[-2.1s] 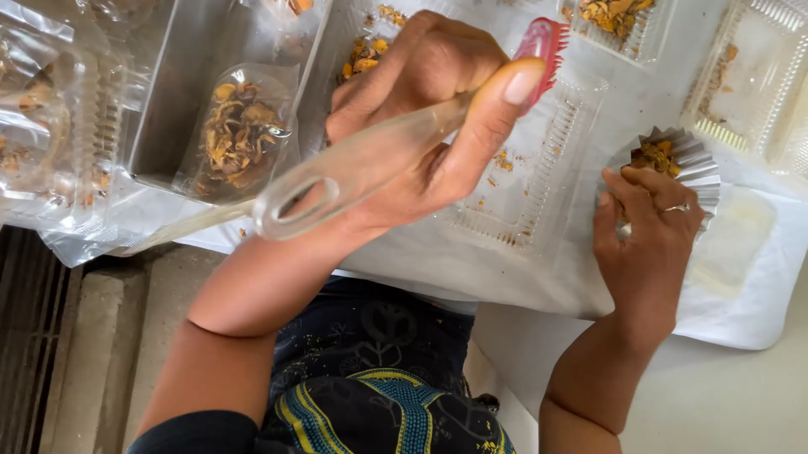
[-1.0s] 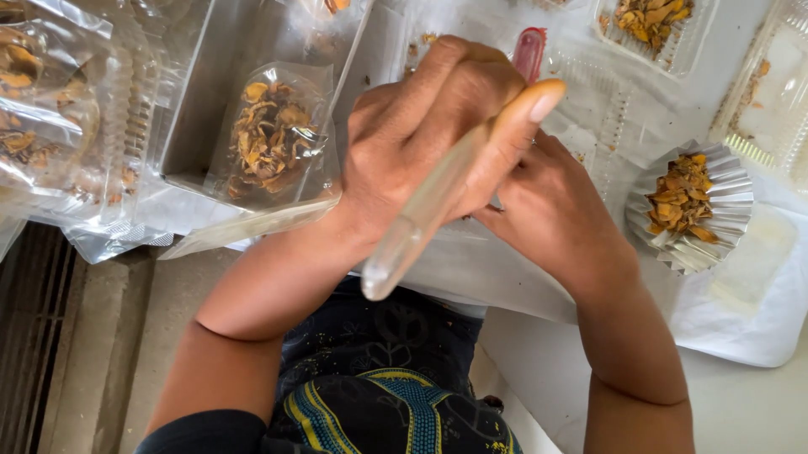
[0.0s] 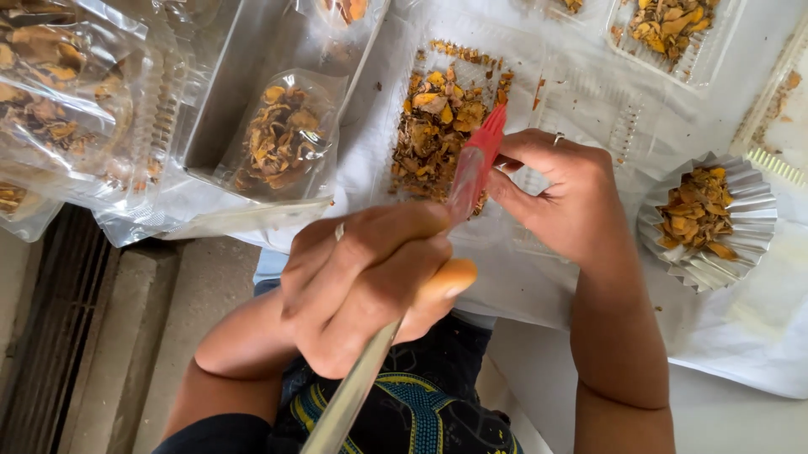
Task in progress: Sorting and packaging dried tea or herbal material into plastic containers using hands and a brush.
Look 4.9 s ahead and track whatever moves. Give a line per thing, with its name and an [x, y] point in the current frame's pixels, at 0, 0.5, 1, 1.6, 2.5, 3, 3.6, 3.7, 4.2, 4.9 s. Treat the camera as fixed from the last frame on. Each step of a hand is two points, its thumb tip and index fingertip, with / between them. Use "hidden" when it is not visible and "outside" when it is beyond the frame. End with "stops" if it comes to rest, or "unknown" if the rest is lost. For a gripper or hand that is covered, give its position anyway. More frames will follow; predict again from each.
red silicone brush with clear handle: [417, 277] [410, 300] [398, 295] [390, 268] [383, 258] [390, 283] [377, 275] [371, 279] [365, 290] [387, 273]
pinch of dried herb slices: hidden [500, 143] [498, 142] [572, 152] hidden hidden hidden hidden hidden hidden
pinch of dried herb slices: hidden hidden hidden hidden hidden [496, 125] [563, 175] [563, 175] [563, 175] hidden
left hand: [465, 281]/[436, 245] [459, 279]/[437, 259] [437, 298]/[416, 266] [425, 253]/[412, 237] [409, 268]/[397, 242] [426, 301]/[413, 267] [405, 273]/[394, 243] [401, 280]/[387, 250] [393, 290]/[382, 262] [420, 264]/[413, 251]
right hand: [482, 173]/[477, 147] [506, 167]/[502, 120] [498, 166]/[491, 124] [577, 174]/[572, 130] [480, 149]/[472, 148] [502, 141]/[496, 114] [505, 158]/[529, 127] [444, 202]/[459, 139] [450, 189]/[440, 169] [489, 160]/[487, 133]

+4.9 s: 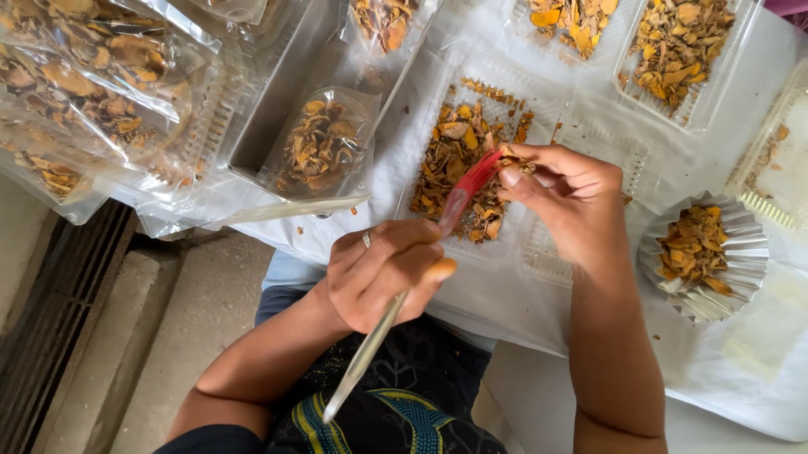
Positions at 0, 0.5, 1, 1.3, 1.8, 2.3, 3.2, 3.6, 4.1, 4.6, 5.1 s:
red silicone brush with clear handle: [414, 275] [412, 292] [411, 267] [403, 268] [402, 287] [408, 294] [415, 292] [406, 282] [404, 300] [414, 294] [427, 279]
pinch of dried herb slices: [516, 163] [523, 158] [549, 160] [585, 192] hidden hidden hidden hidden hidden hidden hidden
pinch of dried herb slices: hidden hidden hidden hidden hidden [513, 165] [539, 154] hidden hidden hidden hidden
left hand: [446, 267]/[439, 256] [441, 297]/[435, 273] [450, 250]/[436, 240] [440, 249]/[429, 239] [438, 268]/[428, 254] [449, 286]/[436, 263] [446, 277]/[440, 264] [439, 266]/[429, 249] [433, 298]/[424, 272] [443, 293]/[430, 269] [464, 269]/[456, 256]
right hand: [506, 182]/[505, 158] [517, 174]/[522, 148] [543, 173]/[550, 144] [589, 199]/[585, 163] [484, 220]/[484, 186] [507, 181]/[514, 144] [547, 171]/[552, 130] [572, 190]/[567, 169] [474, 201]/[470, 184] [510, 187]/[516, 155] [522, 178]/[526, 152]

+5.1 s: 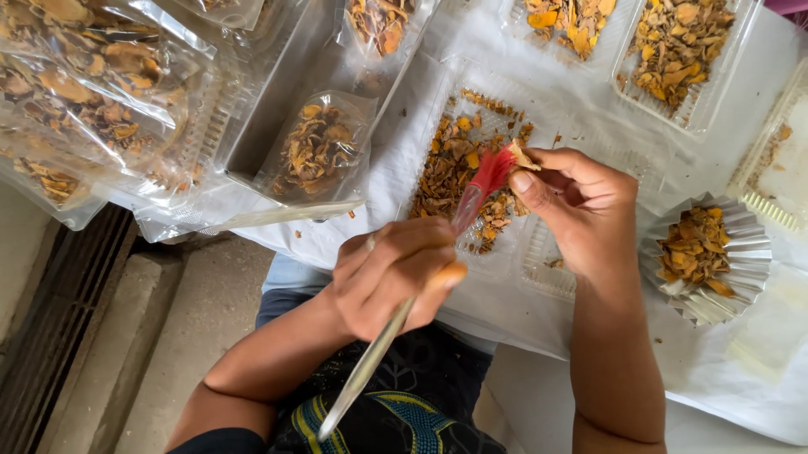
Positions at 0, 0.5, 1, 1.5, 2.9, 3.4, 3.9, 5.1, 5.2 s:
red silicone brush with clear handle: [419, 284] [419, 298] [402, 275] [387, 291] [389, 288] [386, 298] [409, 274] [395, 284] [396, 293]
pinch of dried herb slices: [521, 158] [525, 150] [576, 199] hidden hidden hidden hidden hidden hidden
pinch of dried herb slices: hidden hidden hidden hidden hidden [493, 191] [506, 186] [567, 177] hidden
left hand: [456, 274]/[449, 260] [448, 299]/[446, 280] [435, 254]/[429, 242] [414, 292]/[403, 261] [416, 281]/[408, 254] [416, 291]/[404, 265] [441, 258]/[432, 245] [430, 264]/[421, 244] [423, 290]/[411, 262]
right hand: [518, 180]/[522, 154] [526, 172]/[527, 149] [591, 204]/[589, 189] [444, 223]/[483, 146] [464, 232]/[456, 203] [494, 193]/[495, 171] [515, 184]/[513, 163] [568, 184]/[579, 176] [492, 202]/[515, 159]

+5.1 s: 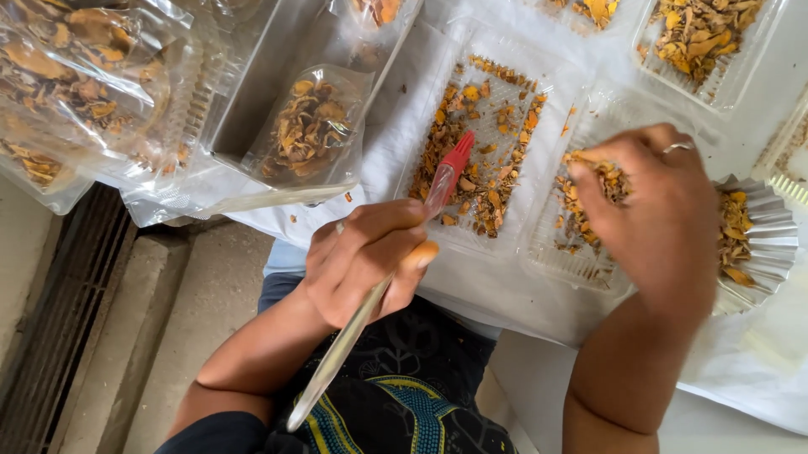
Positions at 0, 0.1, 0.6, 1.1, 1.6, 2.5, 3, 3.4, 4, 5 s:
red silicone brush with clear handle: [389, 275] [389, 284] [377, 286] [381, 285] [379, 289] [406, 296] [411, 263] [394, 256] [360, 277] [368, 266]
pinch of dried herb slices: hidden hidden hidden hidden [488, 169] [532, 139] [528, 136] [595, 162] hidden hidden
left hand: [426, 254]/[418, 233] [418, 282]/[407, 252] [403, 288]/[392, 262] [413, 278]/[401, 251] [409, 281]/[400, 255] [443, 298]/[426, 274] [442, 249]/[437, 243] [434, 231]/[427, 220] [391, 260]/[386, 236] [405, 246]/[399, 226]
right hand: [579, 168]/[590, 159] [496, 187]/[522, 141] [463, 186]/[471, 175] [467, 208]/[476, 173] [487, 177]/[486, 158] [528, 158]/[533, 138] [536, 152]/[539, 133] [620, 180]/[627, 161] [466, 210]/[480, 141] [470, 216]/[477, 157]

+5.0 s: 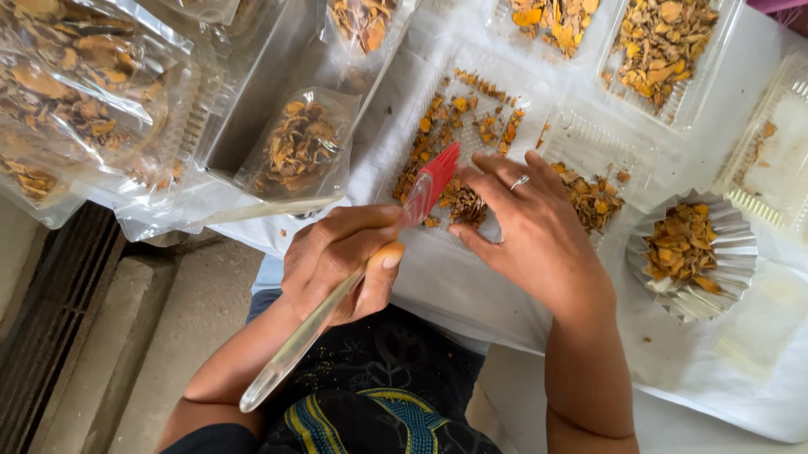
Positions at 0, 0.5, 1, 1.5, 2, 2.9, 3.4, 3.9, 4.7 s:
red silicone brush with clear handle: [357, 271] [364, 260] [407, 280] [393, 285] [398, 263] [385, 239] [374, 245] [382, 243] [388, 240]
pinch of dried herb slices: hidden hidden [517, 170] [514, 159] [595, 158] hidden hidden hidden hidden
left hand: [392, 252]/[386, 234] [399, 241]/[397, 231] [438, 277]/[434, 255] [423, 285]/[419, 264] [425, 255]/[419, 237] [416, 237]/[420, 215] [404, 248]/[410, 213] [411, 249]/[416, 219] [411, 247]/[409, 218]
right hand: [454, 229]/[460, 173] [456, 216]/[449, 214] [521, 173]/[526, 148] [523, 168]/[530, 142] [599, 164]/[601, 137] [447, 221]/[487, 92] [436, 189]/[450, 140] [479, 188]/[467, 168] [458, 222]/[469, 164]

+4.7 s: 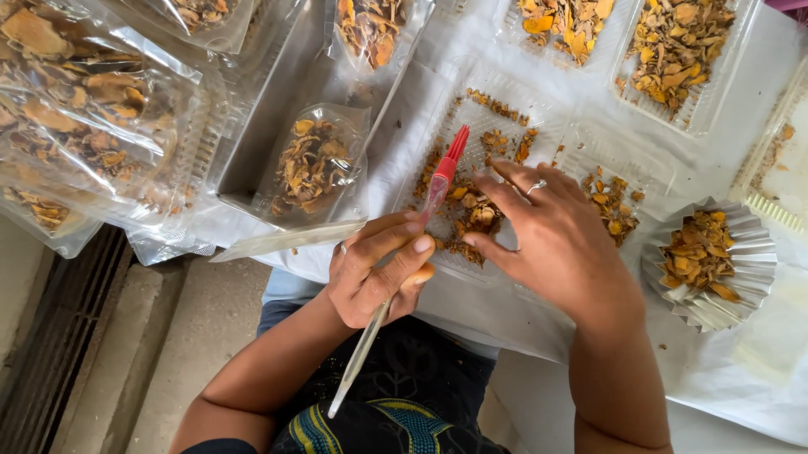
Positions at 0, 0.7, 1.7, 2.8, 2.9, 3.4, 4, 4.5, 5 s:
red silicone brush with clear handle: [401, 267] [405, 270] [402, 287] [423, 293] [422, 292] [407, 274] [397, 267] stops
left hand: [424, 273]/[422, 245] [426, 277]/[426, 244] [427, 296]/[431, 265] [448, 295]/[446, 263] [444, 295]/[443, 260] [427, 279]/[426, 251] [418, 263]/[419, 238] [417, 265]/[417, 237] [408, 276]/[405, 239]
right hand: [468, 237]/[479, 179] [501, 223]/[493, 236] [481, 218]/[477, 221] [518, 193]/[521, 180] [530, 194]/[532, 177] [554, 185]/[580, 165] [474, 219]/[478, 194] [463, 229]/[472, 177] [454, 212]/[470, 195]

